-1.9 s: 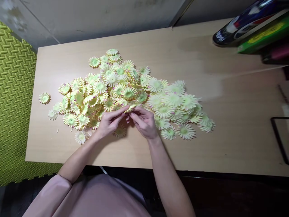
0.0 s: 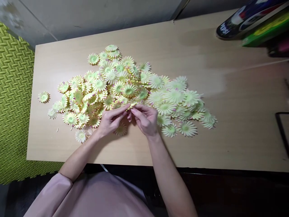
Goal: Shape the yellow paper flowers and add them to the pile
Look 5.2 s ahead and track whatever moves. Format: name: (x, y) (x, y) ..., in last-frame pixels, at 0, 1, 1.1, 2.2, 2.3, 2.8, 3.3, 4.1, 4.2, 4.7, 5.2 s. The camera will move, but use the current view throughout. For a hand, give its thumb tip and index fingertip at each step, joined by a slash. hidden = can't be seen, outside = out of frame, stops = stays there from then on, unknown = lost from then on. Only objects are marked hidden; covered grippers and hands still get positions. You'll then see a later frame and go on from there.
stack of yellow paper flowers: (131, 106) (132, 106) (132, 106) (127, 108) (126, 109) (128, 108) (128, 107) (128, 107) (128, 107) (127, 109) (126, 110)
left hand: (127, 114)/(131, 105) (126, 115)/(131, 105) (126, 115)/(131, 105) (126, 112)/(126, 112) (125, 111)/(124, 112) (126, 111)/(125, 112) (126, 111)/(125, 112) (126, 112)/(126, 112) (126, 112)/(126, 112) (130, 115)/(125, 111) (124, 110)/(122, 112)
right hand: (131, 110)/(130, 112) (132, 111)/(130, 112) (131, 111)/(130, 112) (126, 114)/(124, 115) (126, 114)/(125, 115) stops

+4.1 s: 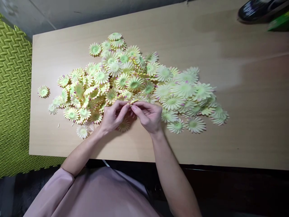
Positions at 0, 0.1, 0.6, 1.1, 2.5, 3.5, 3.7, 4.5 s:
stack of yellow paper flowers: (132, 102) (132, 102) (131, 103) (130, 104) (132, 104) (136, 113) (134, 110) (129, 105)
yellow paper flower: hidden hidden hidden hidden hidden hidden (150, 116) (229, 86)
left hand: (130, 107)/(129, 107) (130, 107)/(129, 107) (134, 110)/(129, 106) (127, 105)/(125, 107) (127, 104)/(123, 109) (128, 107)/(124, 112) (128, 106)/(123, 110) (123, 100)/(120, 104)
right hand: (132, 107)/(130, 109) (131, 107)/(130, 109) (130, 108)/(129, 110) (131, 108)/(130, 110) (131, 108)/(132, 111) (146, 119)/(147, 122) (153, 122)/(155, 123) (202, 98)/(197, 93)

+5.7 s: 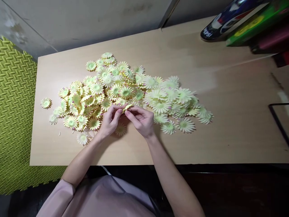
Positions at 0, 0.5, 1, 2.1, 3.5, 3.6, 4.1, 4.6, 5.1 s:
stack of yellow paper flowers: (127, 108) (125, 108) (123, 111) (124, 108) (119, 110) (127, 111) (123, 108) (127, 107) (128, 107)
yellow paper flower: hidden hidden hidden hidden (187, 100) (166, 89) hidden hidden hidden
left hand: (122, 110)/(125, 109) (123, 109)/(121, 111) (120, 107)/(118, 112) (123, 109)/(118, 114) (113, 107)/(112, 108) (119, 108)/(115, 111) (119, 108)/(116, 110) (122, 111)/(123, 111) (124, 111)/(124, 112)
right hand: (126, 113)/(125, 113) (126, 113)/(124, 113) (128, 113)/(127, 115) (123, 114)/(124, 114) (189, 106)/(182, 104) (169, 96)/(174, 96) (123, 116)/(124, 115) (125, 112)/(125, 113) (125, 112)/(125, 112)

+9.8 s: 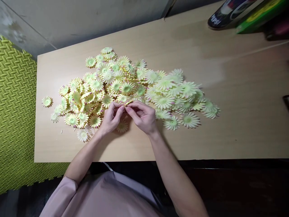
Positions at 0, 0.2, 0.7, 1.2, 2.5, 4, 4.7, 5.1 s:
left hand: (125, 108)/(123, 109) (126, 107)/(123, 109) (123, 105)/(120, 108) (124, 108)/(124, 107) (121, 108)/(121, 106) (124, 109)/(123, 108) (123, 109)/(122, 108) (119, 105)/(119, 106)
right hand: (127, 109)/(126, 110) (127, 109)/(125, 110) (128, 108)/(128, 110) (128, 107)/(126, 109) (128, 107)/(126, 109) (126, 109)/(125, 110) (127, 108)/(127, 110) (135, 106)/(133, 108)

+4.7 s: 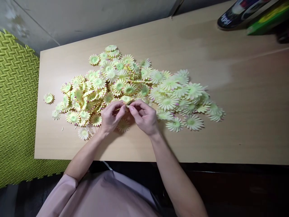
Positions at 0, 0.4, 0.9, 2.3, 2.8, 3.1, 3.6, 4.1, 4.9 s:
stack of yellow paper flowers: (128, 104) (129, 104) (128, 103) (114, 102) (116, 103) (119, 102) (122, 102) stops
yellow paper flower: hidden hidden hidden (140, 153) (140, 153) (140, 153) (139, 153) (134, 138) (134, 138)
left hand: (126, 108)/(125, 108) (122, 103)/(121, 105) (126, 107)/(125, 107) (119, 107)/(116, 106) (120, 106)/(118, 106) (122, 106)/(120, 108) (116, 102)/(116, 103) (119, 103)/(118, 103) (122, 105)/(122, 104)
right hand: (130, 108)/(129, 109) (138, 106)/(136, 108) (128, 108)/(130, 109) (146, 101)/(156, 91) (168, 92)/(163, 86) (123, 105)/(125, 99) (139, 147)/(143, 142) (135, 110)/(135, 110) (126, 106)/(122, 106)

